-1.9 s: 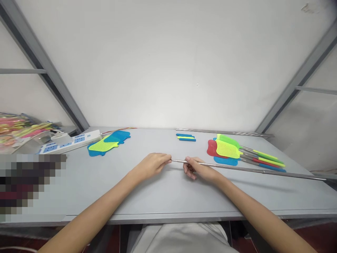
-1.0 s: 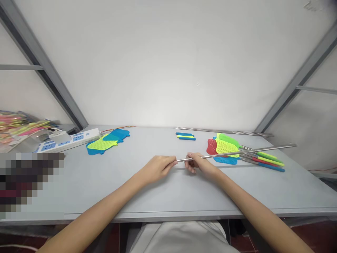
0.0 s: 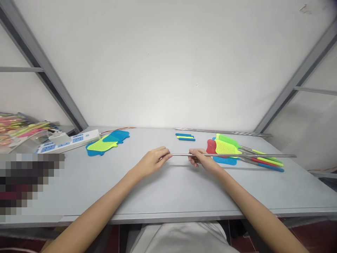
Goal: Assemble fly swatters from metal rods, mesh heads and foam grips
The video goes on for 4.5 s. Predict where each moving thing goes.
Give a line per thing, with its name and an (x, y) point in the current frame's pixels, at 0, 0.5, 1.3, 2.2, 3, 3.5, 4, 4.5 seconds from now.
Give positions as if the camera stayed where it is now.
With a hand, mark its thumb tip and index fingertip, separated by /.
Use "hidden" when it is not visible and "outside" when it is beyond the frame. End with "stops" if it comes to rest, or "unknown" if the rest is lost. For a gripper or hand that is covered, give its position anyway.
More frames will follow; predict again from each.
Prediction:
telescopic metal rod: (227, 155) (225, 154) (234, 160) (238, 162) (239, 166) (236, 164) (230, 156) (226, 161)
left hand: (171, 155)/(169, 160) (172, 158)/(169, 164) (173, 168)/(168, 171) (176, 170)/(171, 174) (177, 170)/(171, 174) (178, 171)/(174, 176) (177, 167)/(173, 172) (175, 161)/(174, 167)
right hand: (190, 150)/(190, 161) (190, 151)/(189, 163) (187, 159)/(186, 176) (185, 162)/(185, 178) (183, 163)/(184, 179) (183, 163)/(184, 179) (182, 159)/(181, 174) (183, 156)/(181, 170)

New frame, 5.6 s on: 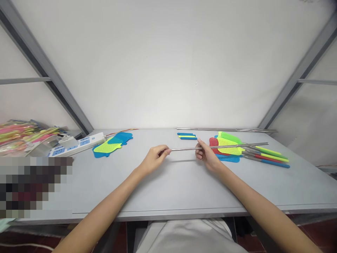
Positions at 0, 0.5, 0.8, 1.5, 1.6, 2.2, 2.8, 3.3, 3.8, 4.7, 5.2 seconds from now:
telescopic metal rod: (215, 147) (210, 145) (210, 146) (195, 151) (193, 153) (196, 162) (197, 164) (198, 164) (198, 164) (204, 170) (198, 161)
left hand: (170, 150)/(169, 156) (161, 140)/(160, 143) (160, 139)/(161, 145) (167, 144)/(171, 154) (168, 145)/(174, 156) (177, 157)/(178, 176) (177, 160)/(179, 179) (178, 160)/(181, 179) (180, 160)/(182, 180) (183, 163)/(180, 188) (182, 157)/(180, 174)
right hand: (199, 140)/(200, 150) (205, 137)/(205, 147) (203, 138)/(204, 148) (195, 144)/(192, 156) (193, 146)/(190, 159) (188, 156)/(187, 174) (188, 159)/(187, 178) (187, 160)/(187, 178) (187, 160)/(186, 179) (184, 164)/(189, 185) (183, 157)/(188, 172)

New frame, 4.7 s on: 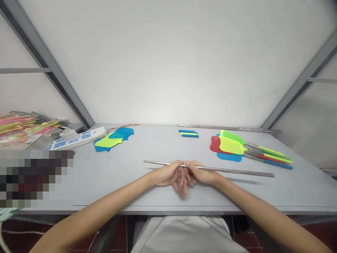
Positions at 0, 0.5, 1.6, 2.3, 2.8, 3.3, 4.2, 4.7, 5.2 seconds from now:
telescopic metal rod: (205, 168) (200, 158) (211, 144) (213, 146) (214, 150) (217, 128) (210, 137) stops
left hand: (184, 160)/(181, 185) (184, 155)/(181, 171) (175, 146)/(174, 158) (182, 157)/(180, 165) (168, 164)/(179, 161) (191, 145)/(189, 150) (195, 155)/(193, 164) (196, 155)/(192, 163) (199, 154)/(194, 163)
right hand: (185, 161)/(190, 182) (185, 155)/(189, 170) (200, 140)/(205, 148) (212, 136)/(214, 142) (212, 139)/(215, 150) (212, 121)/(215, 129) (204, 132)/(209, 139) stops

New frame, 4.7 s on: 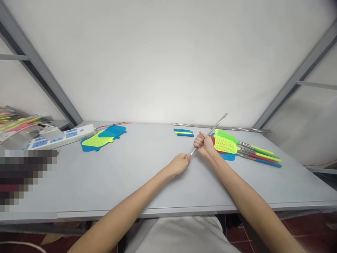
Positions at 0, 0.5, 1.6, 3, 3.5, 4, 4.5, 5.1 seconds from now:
telescopic metal rod: (205, 137) (206, 138) (211, 141) (217, 141) (215, 141) stops
left hand: (191, 155)/(186, 163) (194, 154)/(188, 163) (199, 159)/(200, 166) (199, 162)/(195, 169) (198, 161)/(195, 168) (198, 161)/(194, 167) (197, 160)/(194, 167) (198, 158)/(194, 165)
right hand: (200, 132)/(204, 139) (201, 130)/(205, 140) (220, 124)/(221, 128) (228, 122)/(228, 134) (225, 123)/(225, 135) (222, 124)/(222, 136) (218, 124)/(219, 137) (218, 124)/(220, 136)

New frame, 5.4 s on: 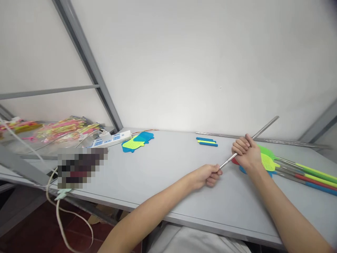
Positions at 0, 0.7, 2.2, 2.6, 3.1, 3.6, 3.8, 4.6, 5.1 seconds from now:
telescopic metal rod: (242, 148) (237, 157) (238, 157) (239, 156) (244, 152) (245, 153) (241, 152) (236, 156) (235, 156)
left hand: (221, 166)/(219, 175) (211, 157)/(209, 163) (210, 161)/(208, 171) (212, 161)/(206, 170) (216, 161)/(213, 171) (218, 165)/(216, 170) (216, 163)/(213, 168) (213, 168)/(212, 172) (212, 167)/(210, 171)
right hand: (246, 135)/(250, 147) (244, 146)/(245, 156) (241, 147)/(242, 158) (241, 146)/(241, 158) (247, 141)/(246, 152) (253, 144)/(249, 142) (247, 144)/(248, 145) (241, 144)/(245, 154) (239, 145)/(243, 155)

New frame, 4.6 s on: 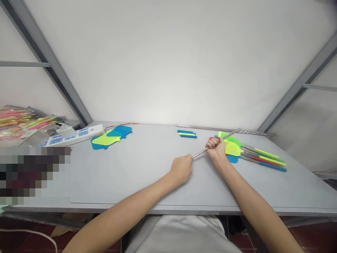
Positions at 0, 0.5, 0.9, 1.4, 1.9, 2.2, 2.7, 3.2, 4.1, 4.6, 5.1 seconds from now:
left hand: (192, 159)/(191, 163) (190, 158)/(189, 162) (190, 158)/(189, 163) (194, 155)/(193, 162) (193, 152)/(191, 159) (192, 152)/(189, 158) (194, 156)/(192, 163) (192, 157)/(191, 164) (191, 154)/(189, 164) (192, 155)/(190, 165) (196, 155)/(194, 164)

